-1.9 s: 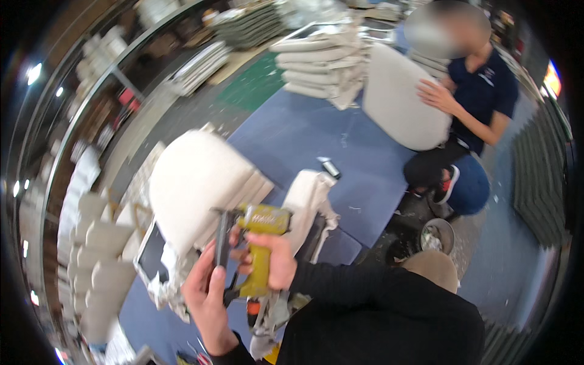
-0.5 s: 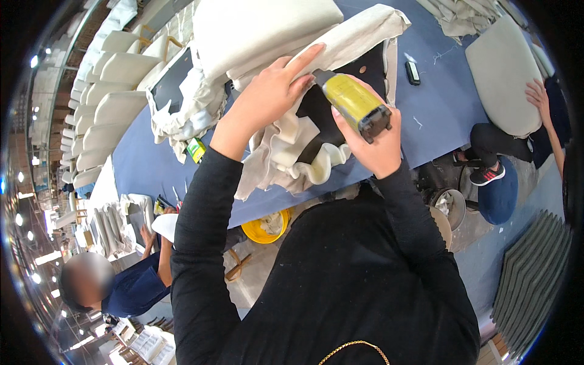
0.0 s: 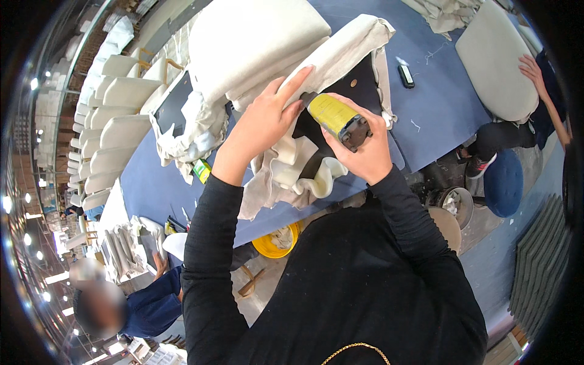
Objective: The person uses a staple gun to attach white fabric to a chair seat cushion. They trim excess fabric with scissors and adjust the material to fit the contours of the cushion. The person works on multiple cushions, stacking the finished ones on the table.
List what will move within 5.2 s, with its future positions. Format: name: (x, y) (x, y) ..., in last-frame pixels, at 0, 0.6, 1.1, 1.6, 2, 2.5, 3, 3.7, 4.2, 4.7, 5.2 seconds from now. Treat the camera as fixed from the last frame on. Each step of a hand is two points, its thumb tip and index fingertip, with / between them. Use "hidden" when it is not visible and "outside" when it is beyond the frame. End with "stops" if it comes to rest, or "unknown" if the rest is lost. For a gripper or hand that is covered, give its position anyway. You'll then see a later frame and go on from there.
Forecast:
yellow pneumatic staple gun: (337, 119) (315, 135) (314, 136) (443, 128) (418, 138) stops
white fabric-covered seat cushion: (324, 96) (329, 98) (324, 97) (333, 187) (335, 220) (307, 209) (342, 183) (362, 205) (360, 183) (378, 212) (389, 215)
yellow-handled screwdriver: hidden hidden hidden (266, 175) (266, 175) (266, 175) (266, 175) (266, 175) (238, 176) (239, 201) (239, 201)
left hand: (297, 106)/(308, 66) (278, 125)/(305, 72) (290, 131)/(299, 72) (286, 237)/(274, 205) (270, 247)/(248, 231) (260, 215)/(228, 212) (237, 201)/(232, 201) (264, 204)/(261, 204) (268, 185)/(263, 184) (303, 153)/(303, 149) (310, 129)/(310, 128)
right hand: (327, 128)/(328, 98) (313, 152)/(307, 111) (312, 154)/(309, 118) (441, 144)/(441, 127) (403, 121)/(406, 105) (357, 236)/(311, 189) (378, 208)/(375, 179) (406, 233)/(406, 209) (414, 217)/(413, 195) (452, 205)/(449, 188) (468, 204)/(465, 187)

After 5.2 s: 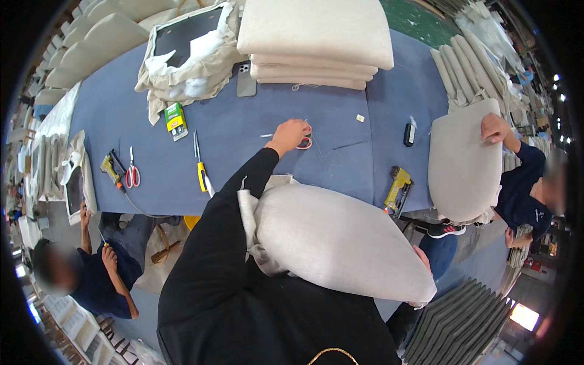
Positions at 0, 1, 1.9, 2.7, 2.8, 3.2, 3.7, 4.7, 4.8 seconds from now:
white fabric-covered seat cushion: (338, 242) (324, 152) (320, 222) (274, 233) (275, 229) (309, 159) stops
yellow-handled screwdriver: (201, 170) (201, 170) (197, 150) (194, 154) stops
left hand: (305, 132)/(305, 131) (230, 273)/(233, 276) (206, 152)/(195, 152) (193, 166)/(205, 163) (191, 160)/(204, 160) (218, 157)/(229, 154) (270, 184)/(248, 162) (284, 179)/(283, 172) (298, 215)/(300, 211)
right hand: (418, 261)/(418, 247) (408, 161)/(414, 147) (378, 257)/(384, 244) (349, 225)/(339, 214) (356, 221)/(351, 204) (360, 199)/(375, 177) (364, 208)/(363, 208) (335, 159)/(335, 153) (318, 195)/(319, 191)

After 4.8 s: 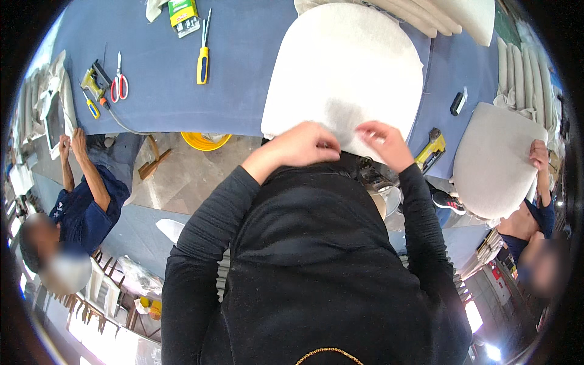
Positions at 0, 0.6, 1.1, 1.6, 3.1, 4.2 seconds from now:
left hand: (336, 156)/(336, 151) (329, 180)/(322, 172) (341, 183)/(331, 174) (343, 180)/(332, 175) (340, 194)/(329, 186) (272, 192)/(273, 181)
right hand: (360, 136)/(359, 130) (339, 170)/(340, 164) (329, 158)/(346, 172) (352, 154)/(357, 163) (355, 167)/(355, 173) (348, 178)/(345, 173)

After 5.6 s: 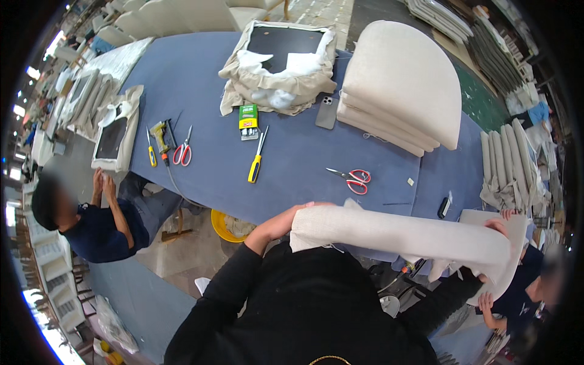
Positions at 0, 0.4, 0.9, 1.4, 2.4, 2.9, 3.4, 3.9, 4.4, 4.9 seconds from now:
white fabric-covered seat cushion: (401, 237) (389, 257) (392, 272) (399, 263) (434, 236) (435, 243) (430, 240) (429, 239) (427, 240) (430, 244)
red-handled scissors: (351, 179) (351, 179) (351, 194) (308, 185) (271, 184) stops
left hand: (315, 205)/(329, 207) (345, 209)/(349, 191) (342, 190)/(346, 178) (293, 199)/(292, 193) (369, 163)/(365, 142) (376, 184)/(383, 173) (361, 212)/(369, 204) (336, 216)/(342, 198) (359, 235)/(366, 220) (319, 265)/(322, 261)
right hand: (492, 252)/(490, 221) (480, 278)/(464, 257) (462, 320)/(454, 302) (473, 305)/(468, 285) (463, 297)/(468, 307) (460, 308)/(466, 313) (464, 296)/(474, 301) (468, 289)/(478, 297) (473, 284)/(483, 289) (448, 302)/(460, 307)

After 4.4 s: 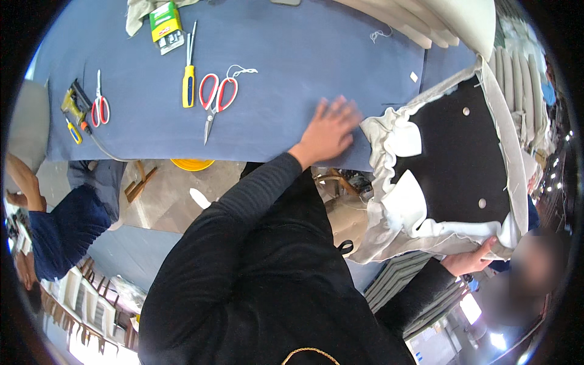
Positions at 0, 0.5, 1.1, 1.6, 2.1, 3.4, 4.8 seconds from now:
white fabric-covered seat cushion: (447, 164) (449, 170) (436, 150) (408, 174) (470, 259) (445, 268) (482, 212)
left hand: (353, 144)/(360, 123) (308, 189)/(310, 181) (206, 123)/(211, 118) (414, 259)/(448, 247) (439, 303)/(460, 293) (437, 314)/(482, 221) (466, 276)/(513, 216)
right hand: (494, 236)/(499, 236) (465, 245)/(474, 248) (497, 238)/(534, 201) (454, 188)/(499, 133) (457, 278)/(511, 217) (437, 300)/(493, 246) (512, 176)/(496, 155)

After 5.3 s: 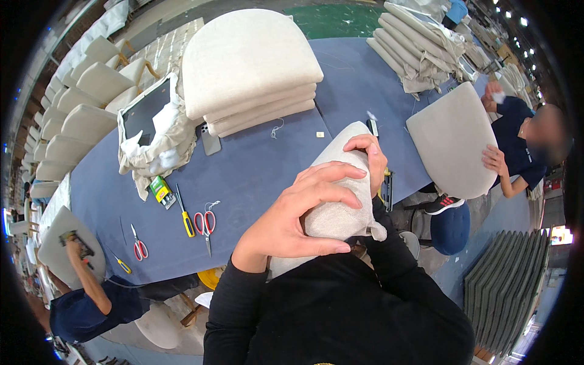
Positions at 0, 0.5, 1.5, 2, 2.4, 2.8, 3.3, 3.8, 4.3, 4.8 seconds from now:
white fabric-covered seat cushion: (333, 196) (336, 202) (339, 224) (298, 185) (301, 186) (298, 183) (295, 184) (317, 173) (281, 165) (275, 187)
left hand: (345, 250)/(353, 210) (346, 252)/(360, 189) (267, 216)/(270, 221) (242, 215)/(227, 206) (253, 189)/(237, 177) (254, 189)/(240, 178) (256, 192)/(241, 178) (255, 172)/(262, 174) (246, 189)/(248, 139) (225, 159)/(222, 137)
right hand: (376, 147)/(350, 150) (384, 153)/(357, 152) (395, 168)/(391, 151) (357, 172)/(351, 179) (372, 199)/(359, 204) (359, 189)/(349, 196) (338, 176)/(342, 178) (353, 159)/(347, 134) (274, 227)/(267, 194) (359, 212)/(382, 159)

